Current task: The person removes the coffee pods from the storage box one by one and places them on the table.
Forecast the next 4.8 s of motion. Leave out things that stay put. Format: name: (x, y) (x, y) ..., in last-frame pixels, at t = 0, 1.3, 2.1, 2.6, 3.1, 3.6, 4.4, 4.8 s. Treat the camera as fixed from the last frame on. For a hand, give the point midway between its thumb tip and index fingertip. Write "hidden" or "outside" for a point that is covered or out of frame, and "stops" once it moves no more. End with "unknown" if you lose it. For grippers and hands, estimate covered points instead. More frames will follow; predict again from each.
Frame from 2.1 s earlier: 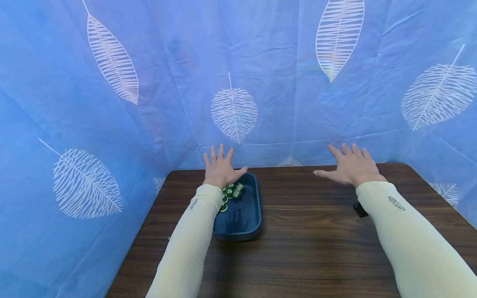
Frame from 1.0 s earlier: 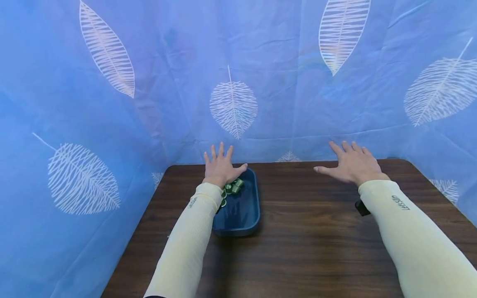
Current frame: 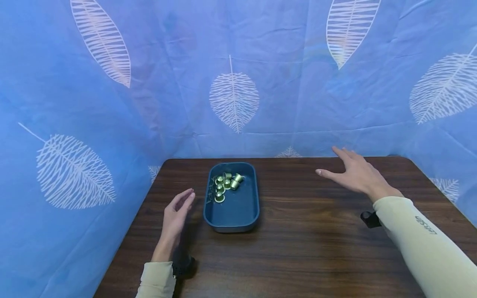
left hand: (199, 192) (211, 204) stops
right hand: (332, 158) (319, 166) (286, 169) (267, 172) (250, 174) (239, 171) (234, 163) (233, 162)

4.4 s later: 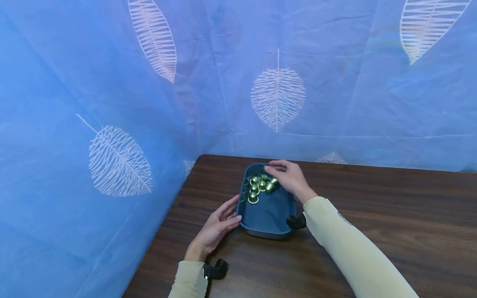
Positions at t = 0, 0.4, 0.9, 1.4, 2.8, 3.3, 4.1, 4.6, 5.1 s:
green metallic coffee pod: (262, 185) (262, 185) (262, 185) (262, 185) (263, 186) (265, 183) (266, 183) (264, 179) (265, 173)
right hand: (272, 166) (270, 164) (265, 167) (265, 168) (267, 177) (267, 180) (269, 184) (267, 181) (270, 174)

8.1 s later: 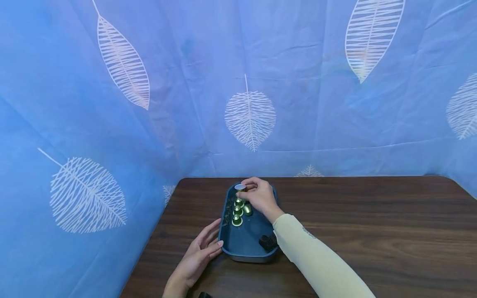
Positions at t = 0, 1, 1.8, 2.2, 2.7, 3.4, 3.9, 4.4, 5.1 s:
green metallic coffee pod: (241, 188) (292, 184) (307, 197) (307, 199) (309, 202) (314, 205) stops
right hand: (246, 188) (296, 183) (311, 195) (311, 198) (314, 201) (320, 205) (320, 205) (322, 208) (320, 204)

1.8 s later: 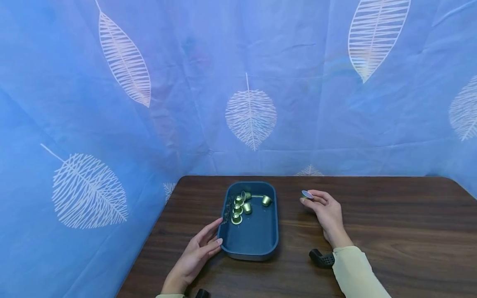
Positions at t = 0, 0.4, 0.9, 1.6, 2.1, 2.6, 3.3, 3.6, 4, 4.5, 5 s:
green metallic coffee pod: (307, 195) (306, 198) (309, 201) (314, 204) (312, 204) (315, 207) (316, 203) (316, 198) (314, 189) stops
right hand: (311, 194) (311, 197) (313, 200) (319, 204) (320, 204) (321, 207) (320, 203) (320, 198) (319, 189) (320, 188) (330, 194)

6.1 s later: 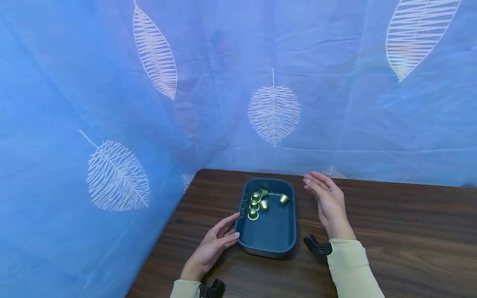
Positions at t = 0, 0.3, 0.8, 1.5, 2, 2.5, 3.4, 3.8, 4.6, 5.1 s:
green metallic coffee pod: (253, 214) (253, 214) (253, 214) (253, 214) (253, 214) (253, 214) (252, 215) (250, 205) (254, 189) (257, 188)
right hand: (317, 176) (302, 172) (283, 167) (262, 175) (251, 191) (250, 203) (253, 213) (251, 204) (259, 188) (262, 187)

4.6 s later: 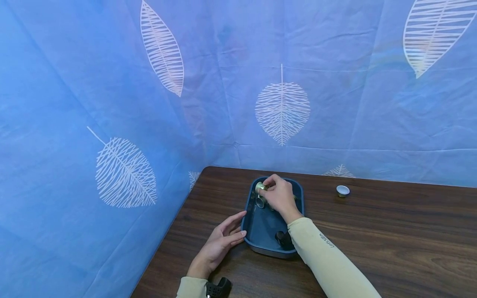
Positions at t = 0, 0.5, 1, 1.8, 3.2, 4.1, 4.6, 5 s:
green metallic coffee pod: (260, 188) (264, 187) (263, 187) (262, 187) (266, 183) (302, 173) (322, 180) (342, 187)
right hand: (266, 187) (269, 186) (269, 185) (269, 186) (272, 184) (307, 173) (327, 180) (346, 185)

